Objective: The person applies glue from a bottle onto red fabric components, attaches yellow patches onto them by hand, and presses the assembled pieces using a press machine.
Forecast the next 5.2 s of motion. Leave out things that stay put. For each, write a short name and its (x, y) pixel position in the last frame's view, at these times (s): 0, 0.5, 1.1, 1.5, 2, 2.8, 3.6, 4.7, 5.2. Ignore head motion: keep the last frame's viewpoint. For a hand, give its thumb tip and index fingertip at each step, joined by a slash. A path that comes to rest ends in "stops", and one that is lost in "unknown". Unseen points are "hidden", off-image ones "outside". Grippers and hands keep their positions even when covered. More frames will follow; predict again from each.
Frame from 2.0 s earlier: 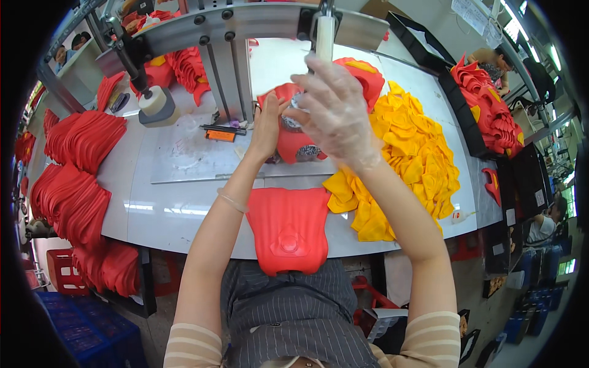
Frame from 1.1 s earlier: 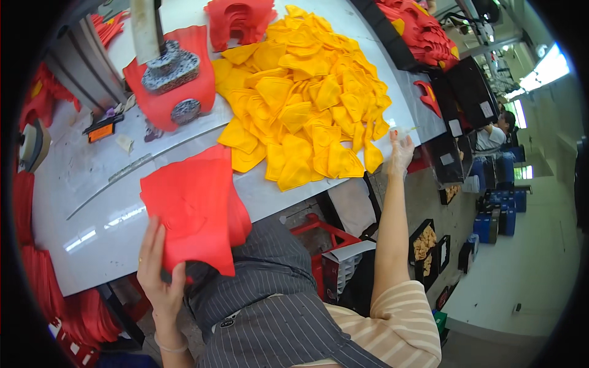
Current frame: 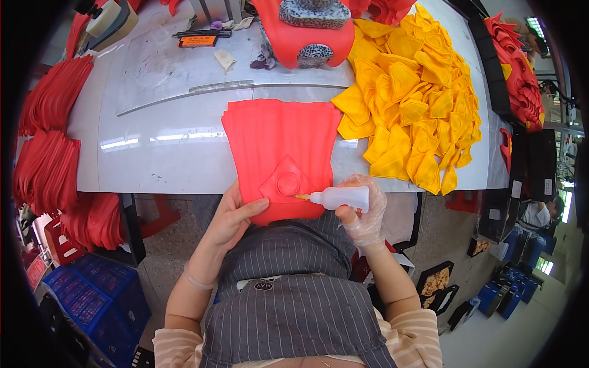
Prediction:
red fabric piece: (284, 159) (286, 157) (284, 154) (282, 155) (282, 159) (276, 163) (255, 147) (273, 129) (290, 149)
yellow patch: (449, 180) (449, 180) (449, 180) (450, 180) (464, 182) hidden (295, 180) (302, 202) (274, 210)
white glue bottle: (342, 198) (415, 177) (481, 170) stops
right hand: (330, 212)/(350, 180) (409, 181)/(411, 165) (474, 164)/(484, 173) (436, 180)/(453, 184) (447, 177)/(457, 174) unknown

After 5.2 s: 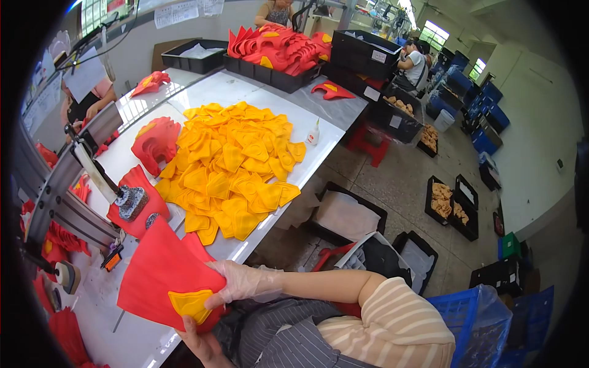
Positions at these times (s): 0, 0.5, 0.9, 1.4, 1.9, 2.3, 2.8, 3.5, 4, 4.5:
red fabric piece: (170, 274) (187, 302) (184, 306) (159, 307) (153, 323) (151, 313) (148, 300) (155, 298) stops
yellow patch: (190, 305) (212, 317) (206, 317) (171, 314) (170, 335) (170, 331) (167, 321) (174, 320) stops
press lever with white handle: (95, 172) (95, 172) (95, 172) (95, 172) (100, 170) (58, 90) (56, 92) (56, 92) hidden hidden
left hand: (181, 319)/(170, 300) (206, 328)/(191, 315) (204, 332)/(193, 313) (166, 328)/(162, 311) (163, 348)/(159, 332) (163, 343)/(155, 328) (159, 333)/(154, 316) (164, 331)/(161, 315) stops
right hand: (203, 298)/(198, 274) (223, 310)/(214, 297) (223, 317)/(208, 301) (166, 266)/(162, 255) (106, 157)/(112, 168) (65, 85)/(62, 80) (166, 88)/(143, 101) (144, 156)/(151, 138) (149, 149)/(154, 153) (149, 158)/(154, 157)

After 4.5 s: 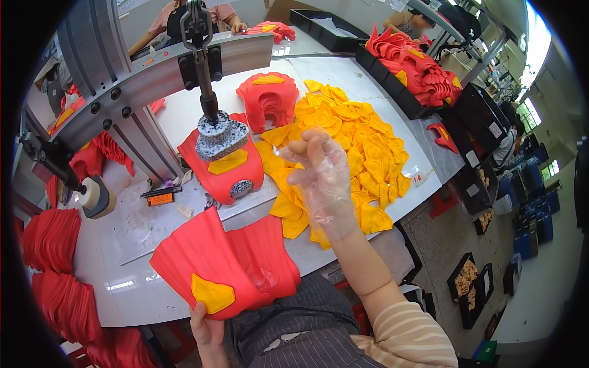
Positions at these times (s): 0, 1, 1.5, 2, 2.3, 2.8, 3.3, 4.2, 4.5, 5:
red fabric piece with yellow patch: (224, 166) (254, 147) (264, 91) stops
red fabric piece: (200, 263) (198, 263) (202, 259) (225, 190) (223, 162) (221, 164) (217, 155) (223, 159) (225, 160) (224, 165)
yellow patch: (212, 293) (210, 294) (213, 287) (233, 197) (228, 158) (227, 159) (226, 157) (227, 161) hidden hidden
press lever with white handle: hidden hidden hidden hidden hidden hidden hidden outside (197, 130) (203, 112)
left hand: (197, 302)/(197, 278) (195, 302)/(193, 277) (200, 297)/(195, 272) (220, 201)/(211, 189) (219, 160)/(195, 156) (220, 157)/(196, 156) (225, 163)/(200, 154) (230, 171)/(196, 156) (208, 148)/(207, 137) (208, 157)/(206, 147)
right hand: (307, 136)/(304, 134) (265, 148)/(283, 128) (283, 88)/(305, 81) (262, 206)/(263, 179) (245, 169)/(254, 143) (245, 173)/(256, 144) (241, 168)/(252, 138) (235, 2)/outside (201, 144)/(199, 134) (207, 164)/(216, 157)

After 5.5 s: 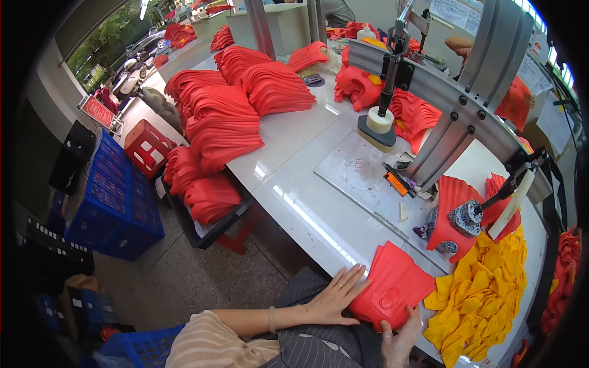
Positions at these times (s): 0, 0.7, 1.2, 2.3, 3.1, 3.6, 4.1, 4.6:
red fabric piece: (392, 287) (400, 285) (390, 281) (388, 284) (386, 285) (372, 266) (357, 250) (355, 247)
white glue bottle: hidden hidden hidden (485, 353) (412, 319) (431, 322) (415, 322) (451, 335)
left hand: (361, 315)/(369, 275) (382, 308)/(388, 287) (379, 295)/(385, 284) (369, 297)/(374, 282) (368, 302)/(374, 285) (349, 284)/(358, 265) (335, 266)/(344, 246) (328, 262)/(336, 242)
right hand: (385, 324)/(414, 307) (379, 328)/(407, 317) (415, 344)/(423, 346) (488, 358)/(494, 349) (395, 322)/(408, 317) (429, 326)/(427, 317) (403, 324)/(411, 323) (444, 340)/(451, 332)

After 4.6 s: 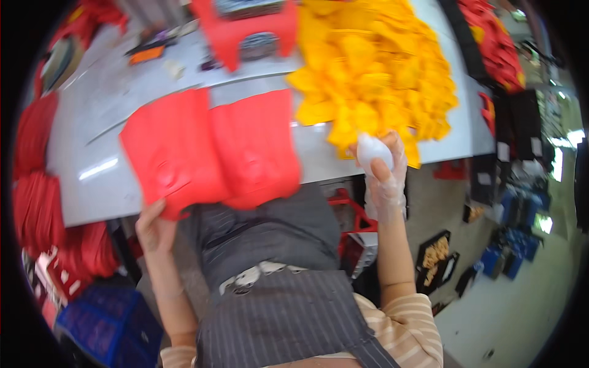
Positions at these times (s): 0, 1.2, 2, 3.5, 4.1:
red fabric piece: (175, 152) (196, 149) (204, 137) (177, 133) (190, 136)
yellow patch: hidden (460, 124) (236, 158) (194, 162) (207, 168)
white glue bottle: (374, 154) hidden (466, 142) (466, 142) hidden
left hand: (159, 202)/(155, 170) (178, 212)/(173, 168) (221, 188)/(219, 161) (175, 183)/(178, 150) (190, 195)/(181, 152)
right hand: (373, 159)/(376, 138) (462, 136)/(463, 132) (263, 166)/(266, 142) unknown

